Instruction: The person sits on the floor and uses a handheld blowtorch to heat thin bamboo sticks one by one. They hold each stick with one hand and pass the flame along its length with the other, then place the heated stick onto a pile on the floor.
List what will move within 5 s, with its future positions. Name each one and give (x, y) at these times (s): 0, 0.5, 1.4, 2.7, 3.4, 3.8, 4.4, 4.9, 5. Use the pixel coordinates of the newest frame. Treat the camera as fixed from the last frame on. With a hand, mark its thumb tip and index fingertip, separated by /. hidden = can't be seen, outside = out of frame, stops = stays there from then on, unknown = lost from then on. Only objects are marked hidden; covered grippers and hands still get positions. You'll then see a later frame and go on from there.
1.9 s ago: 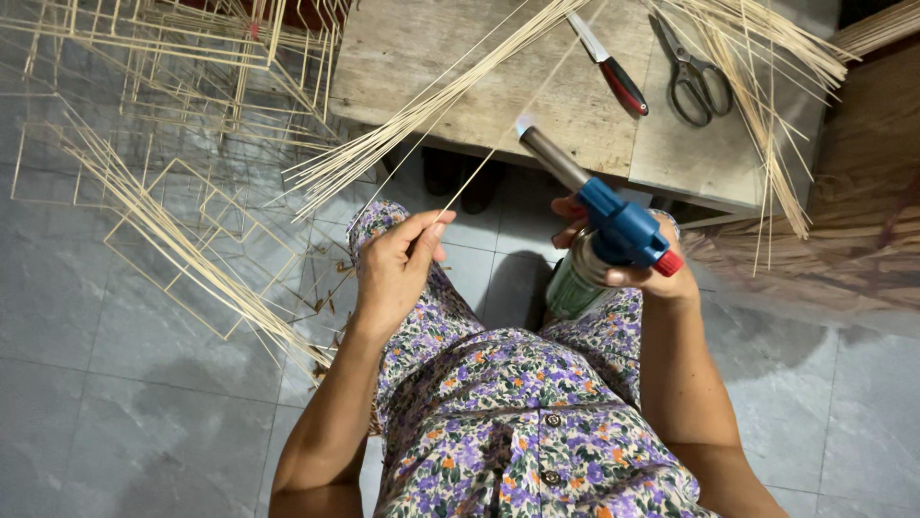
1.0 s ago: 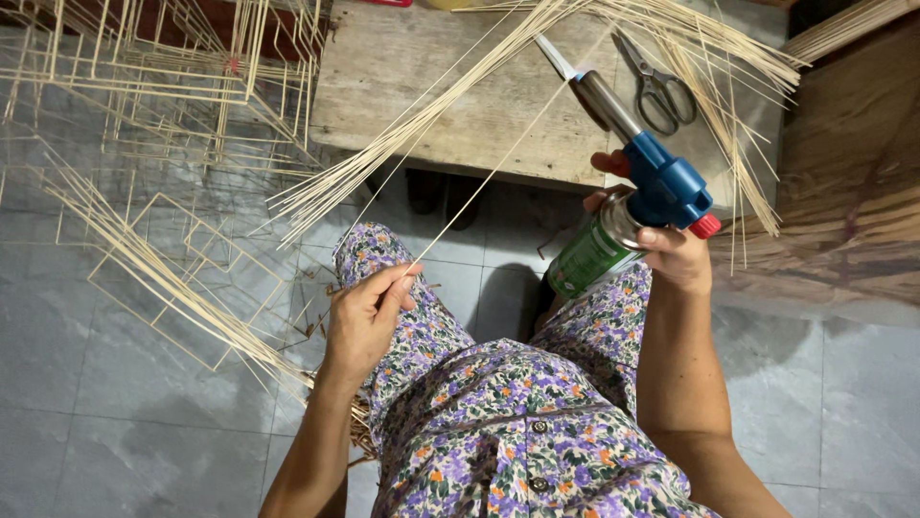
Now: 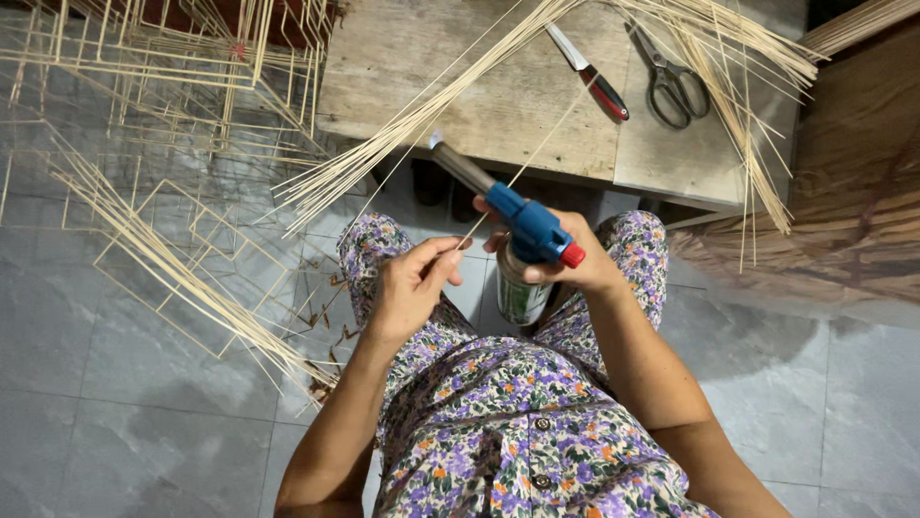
blue blowtorch with green gas canister: (528, 242) (597, 235) (652, 193) (630, 209) (632, 220) (644, 226) (635, 236) (623, 239) (624, 239)
thin bamboo stick: (535, 155) (508, 123) (515, 148) (158, 252) (232, 268) hidden hidden hidden hidden
thin bamboo stick: (427, 129) (427, 129) (427, 129) (427, 129) (427, 129) (427, 129) (427, 129) (438, 114) (445, 113)
left hand: (454, 256)/(462, 241) (418, 249)/(425, 235) (409, 275)/(416, 261) (192, 275)/(188, 263) (251, 277)/(235, 268) (270, 256)/(254, 241) (381, 181)/(373, 175) (394, 179)/(390, 178) (398, 175)/(395, 173)
right hand: (527, 279)/(497, 207) (596, 277)/(572, 202) (647, 226)/(640, 140) (630, 247)/(618, 182) (625, 240)/(610, 179) (643, 248)/(639, 195) (633, 268)/(616, 200) (624, 272)/(604, 197) (623, 270)/(605, 196)

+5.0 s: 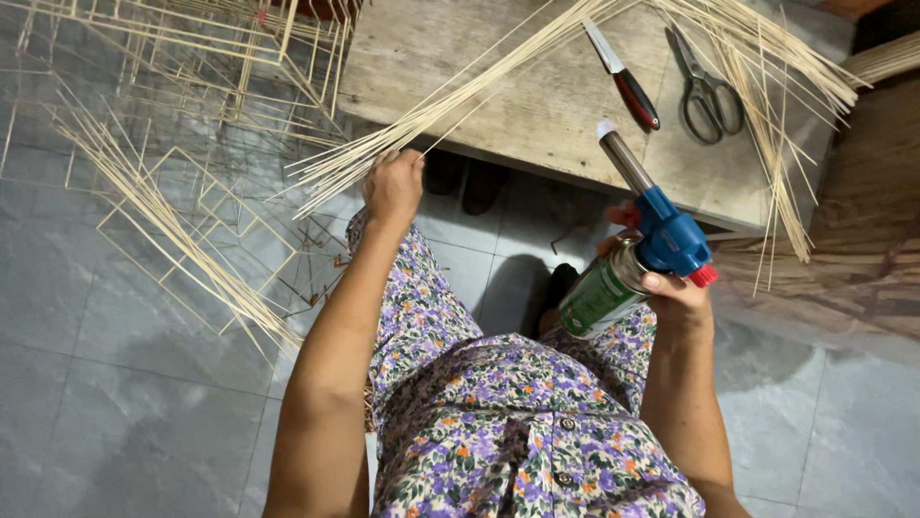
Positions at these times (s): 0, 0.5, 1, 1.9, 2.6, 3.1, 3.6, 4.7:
blue blowtorch with green gas canister: (651, 252) (647, 252) (580, 247) (592, 240) (591, 270) (649, 235) (617, 211) (601, 267)
thin bamboo stick: (480, 105) (516, 92) (561, 130) (572, 159) (569, 107) (565, 126) (629, 169) (563, 111)
left hand: (423, 162)/(419, 160) (466, 196)/(477, 191) (510, 238)/(525, 229) (474, 226)/(481, 220) (458, 201)/(464, 192) (441, 228)/(447, 219) (444, 272)/(453, 263) (452, 211)/(460, 203)
right hand: (648, 283)/(635, 207) (645, 284)/(632, 203) (579, 283)/(555, 211) (592, 270)/(574, 194) (594, 309)/(561, 245) (652, 267)/(633, 185) (617, 247)/(595, 168) (604, 310)/(576, 248)

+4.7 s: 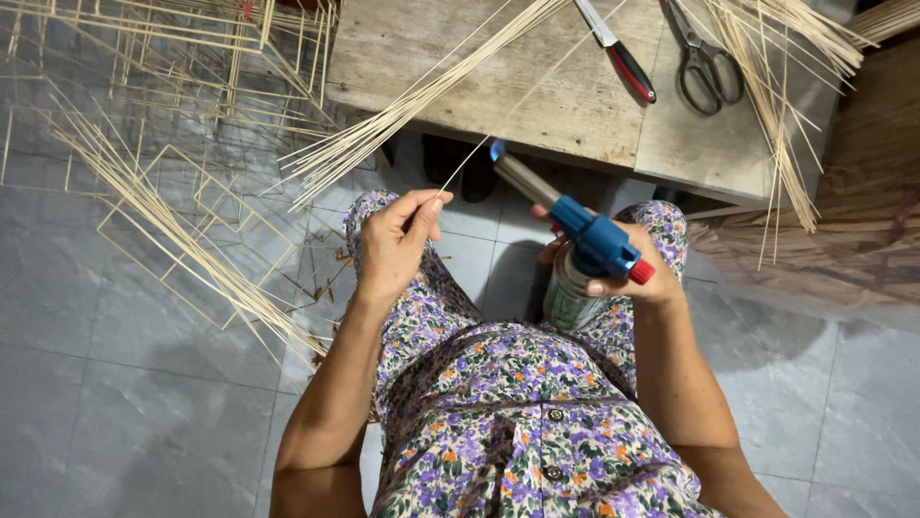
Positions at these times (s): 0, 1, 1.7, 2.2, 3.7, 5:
blue blowtorch with green gas canister: (589, 250) (666, 200) (565, 209) (603, 233) (690, 187) (661, 200)
thin bamboo stick: (535, 89) (563, 108) (623, 135) (569, 99) (545, 108) hidden
left hand: (438, 201)/(446, 194) (422, 242)/(430, 234) (469, 249)/(470, 224) (448, 205)/(458, 198) (418, 233)/(426, 223) (223, 246)/(196, 240)
right hand: (594, 293)/(564, 232) (666, 237)/(647, 148) (565, 248)/(538, 170) (602, 273)/(578, 198) (685, 221)/(682, 139) (655, 241)/(643, 175)

